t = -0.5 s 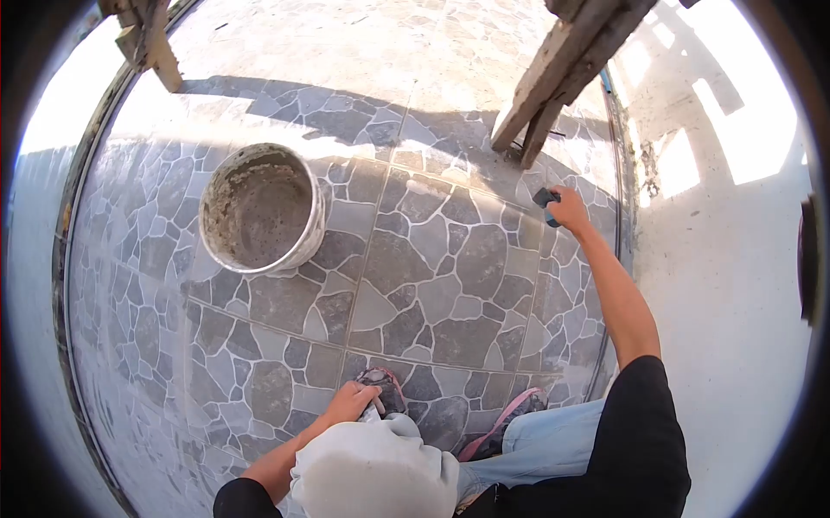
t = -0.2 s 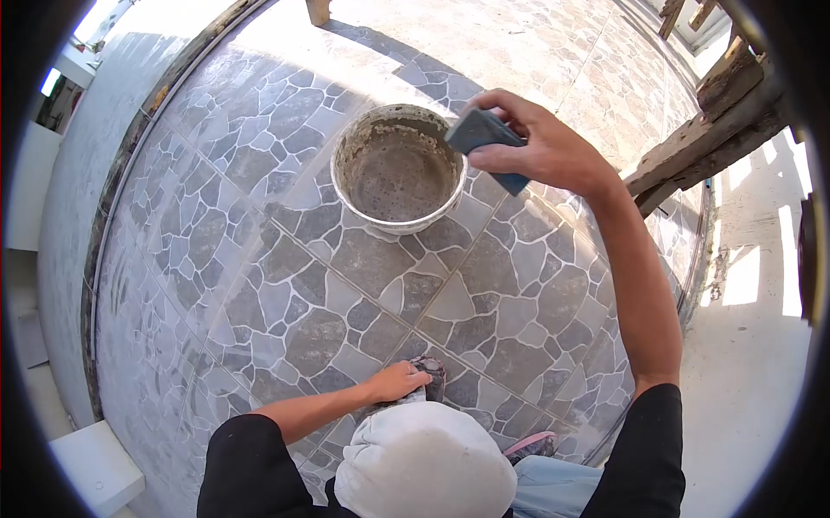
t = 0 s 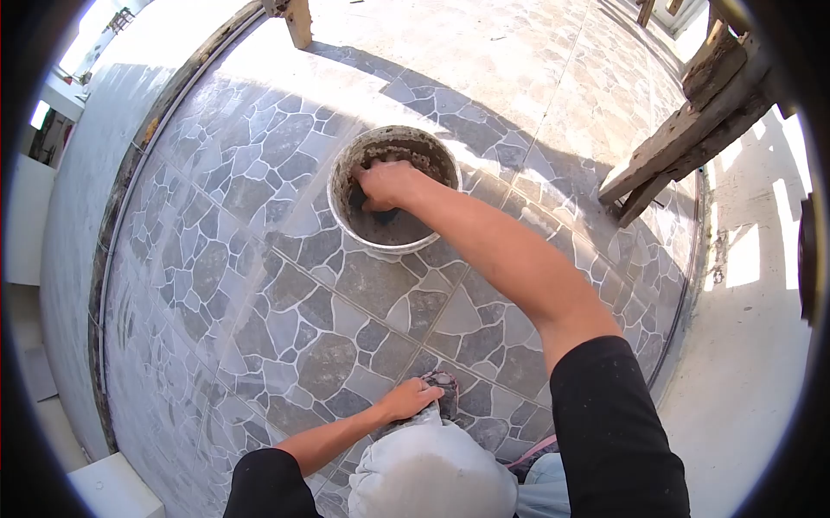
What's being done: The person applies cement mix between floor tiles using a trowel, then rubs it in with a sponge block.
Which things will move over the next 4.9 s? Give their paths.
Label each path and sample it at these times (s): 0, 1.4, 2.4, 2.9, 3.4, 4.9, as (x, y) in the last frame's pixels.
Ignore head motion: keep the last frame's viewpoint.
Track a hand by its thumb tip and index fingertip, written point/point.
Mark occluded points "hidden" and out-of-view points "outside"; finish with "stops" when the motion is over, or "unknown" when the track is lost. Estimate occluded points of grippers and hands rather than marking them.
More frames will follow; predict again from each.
blue-green sponge block: hidden hidden (474, 163) (490, 172) (477, 161) (611, 264)
right hand: (374, 214)/(365, 180) (384, 202)/(385, 194) (487, 164)/(476, 154) (503, 183)/(494, 173) (486, 178)/(481, 173) (610, 272)/(610, 262)

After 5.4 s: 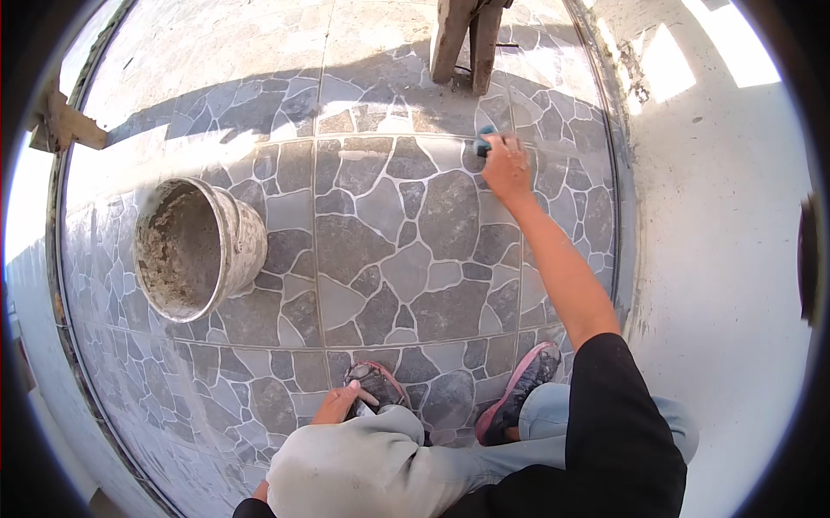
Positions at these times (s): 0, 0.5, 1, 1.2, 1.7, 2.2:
blue-green sponge block: (484, 142) (308, 145) (322, 156) (467, 140) (553, 181) (555, 179)
flat metal scraper trowel: (364, 408) (355, 412) (347, 365) (363, 320) (489, 155) (493, 157)
left hand: (361, 383)/(374, 406) (350, 391)/(368, 399) (337, 355)/(340, 333) (351, 300)/(360, 290) (489, 165)/(508, 158) (498, 166)/(499, 158)
right hand: (491, 154)/(485, 140) (332, 155)/(329, 147) (347, 167)/(342, 155) (467, 154)/(460, 138) (553, 192)/(557, 173) (553, 191)/(556, 173)

